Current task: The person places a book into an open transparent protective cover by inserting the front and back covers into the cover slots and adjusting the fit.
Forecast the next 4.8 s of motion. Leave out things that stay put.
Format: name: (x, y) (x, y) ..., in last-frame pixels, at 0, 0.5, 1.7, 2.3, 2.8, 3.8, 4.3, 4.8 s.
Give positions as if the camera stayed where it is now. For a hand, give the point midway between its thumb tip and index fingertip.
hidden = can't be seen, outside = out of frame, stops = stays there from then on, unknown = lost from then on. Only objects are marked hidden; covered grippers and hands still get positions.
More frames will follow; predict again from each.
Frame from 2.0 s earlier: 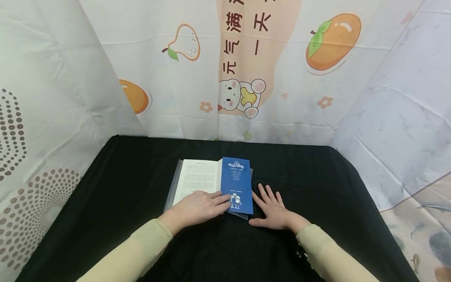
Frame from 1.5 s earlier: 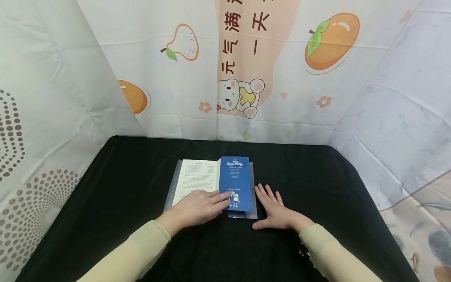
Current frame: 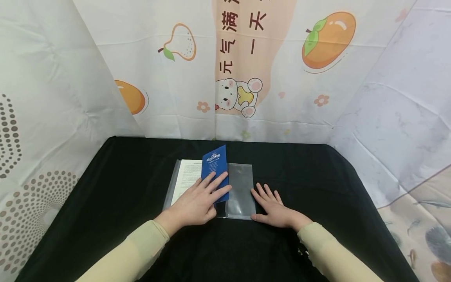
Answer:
left hand: (227, 198) (225, 202) (221, 210) (219, 211) (221, 211) (226, 212) stops

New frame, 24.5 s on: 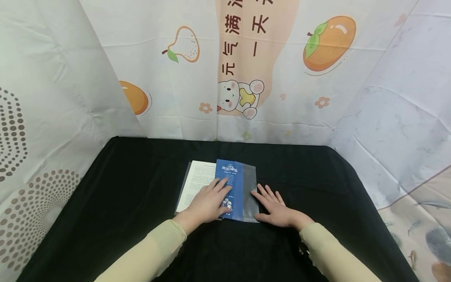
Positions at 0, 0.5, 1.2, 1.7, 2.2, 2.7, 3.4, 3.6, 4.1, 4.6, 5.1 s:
left hand: (235, 199) (227, 193) (229, 193) (230, 193) (232, 193) (232, 192) (229, 199) (230, 199) (233, 200) (234, 201) (236, 202)

